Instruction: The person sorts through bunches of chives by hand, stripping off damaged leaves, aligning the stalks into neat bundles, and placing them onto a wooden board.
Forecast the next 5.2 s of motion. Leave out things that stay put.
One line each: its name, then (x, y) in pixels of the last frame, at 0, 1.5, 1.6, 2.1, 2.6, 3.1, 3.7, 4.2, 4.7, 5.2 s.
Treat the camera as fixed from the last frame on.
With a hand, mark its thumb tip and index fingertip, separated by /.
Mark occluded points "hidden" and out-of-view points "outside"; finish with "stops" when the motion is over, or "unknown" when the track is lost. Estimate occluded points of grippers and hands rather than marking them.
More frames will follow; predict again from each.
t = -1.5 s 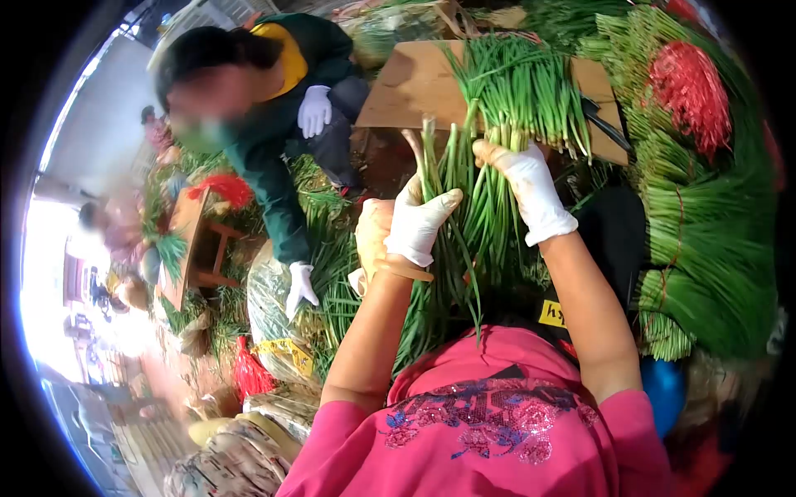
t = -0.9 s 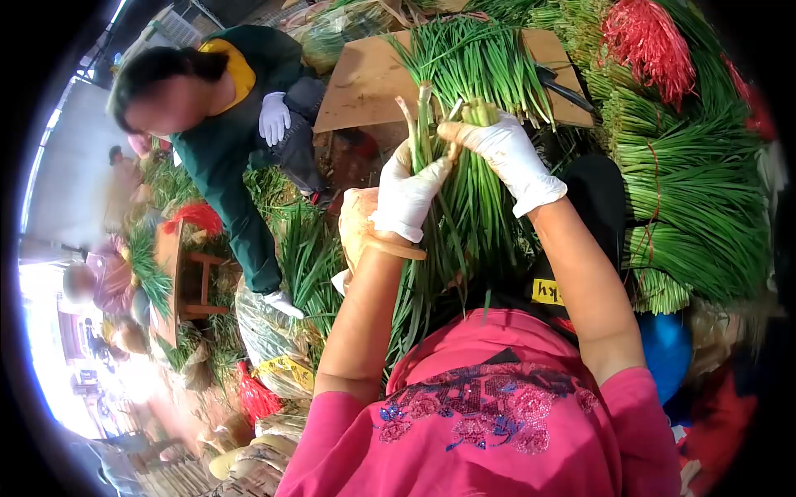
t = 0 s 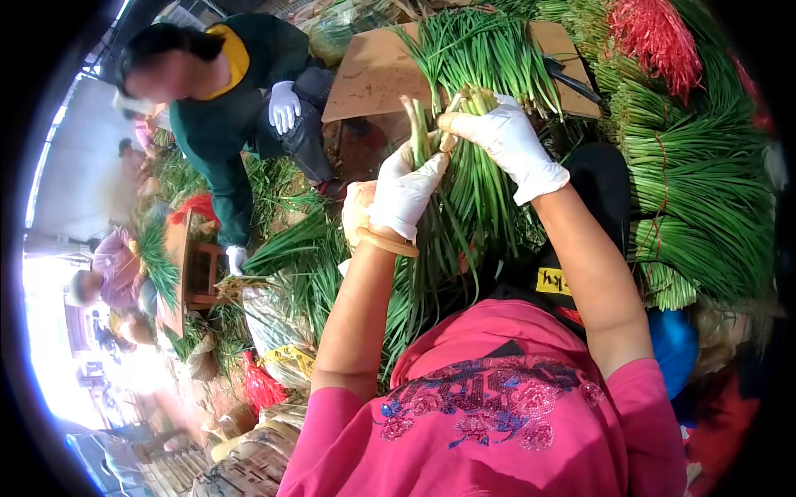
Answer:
large bunch of green chives: (479, 178) (492, 137) (491, 146) (485, 146) (484, 154) (485, 153) (462, 150) (461, 169) (471, 159) (481, 163)
small handful of chive stalks: (425, 180) (425, 135) (443, 140) (419, 171) (405, 179) (398, 172) (411, 190) (394, 187) (416, 188) (421, 191)
left hand: (445, 152)/(438, 128) (473, 107)/(446, 81) (478, 111)/(455, 88) (453, 121)/(446, 103) (407, 111)/(416, 106) (397, 115)/(411, 109) (409, 137)/(414, 129) (377, 142)/(386, 132) (413, 130)/(424, 128) (419, 127)/(430, 119)
right hand: (442, 120)/(446, 113) (465, 44)/(460, 35) (458, 55)/(453, 45) (459, 63)/(441, 57) (447, 76)/(443, 66) (435, 79)/(427, 72) (401, 60)/(407, 58) (413, 109)/(420, 97) (412, 100)/(411, 86) (430, 92)/(434, 88)

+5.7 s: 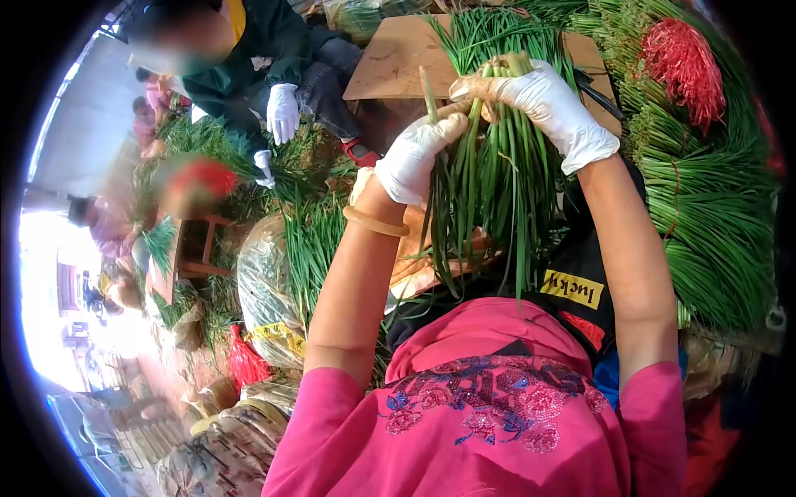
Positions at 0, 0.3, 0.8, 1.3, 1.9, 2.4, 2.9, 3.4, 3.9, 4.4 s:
large bunch of green chives: (510, 162) (498, 171) (583, 68) (596, 33) (650, 68) (648, 68) (626, 78) (632, 70) (664, 85) (580, 66)
single damaged chive leaf: hidden hidden hidden hidden hidden (415, 95) (529, 107) (463, 170) (398, 181) hidden
left hand: (461, 116)/(483, 114) (506, 142)/(509, 130) (352, 126)/(348, 117) (467, 164)/(466, 155) (456, 111)/(463, 105) (430, 101)/(453, 116) (551, 147)/(555, 130) (434, 94)/(446, 92) (405, 163)/(400, 143) (646, 44)/outside
right hand: (468, 91)/(473, 91) (454, 95)/(455, 95) unknown

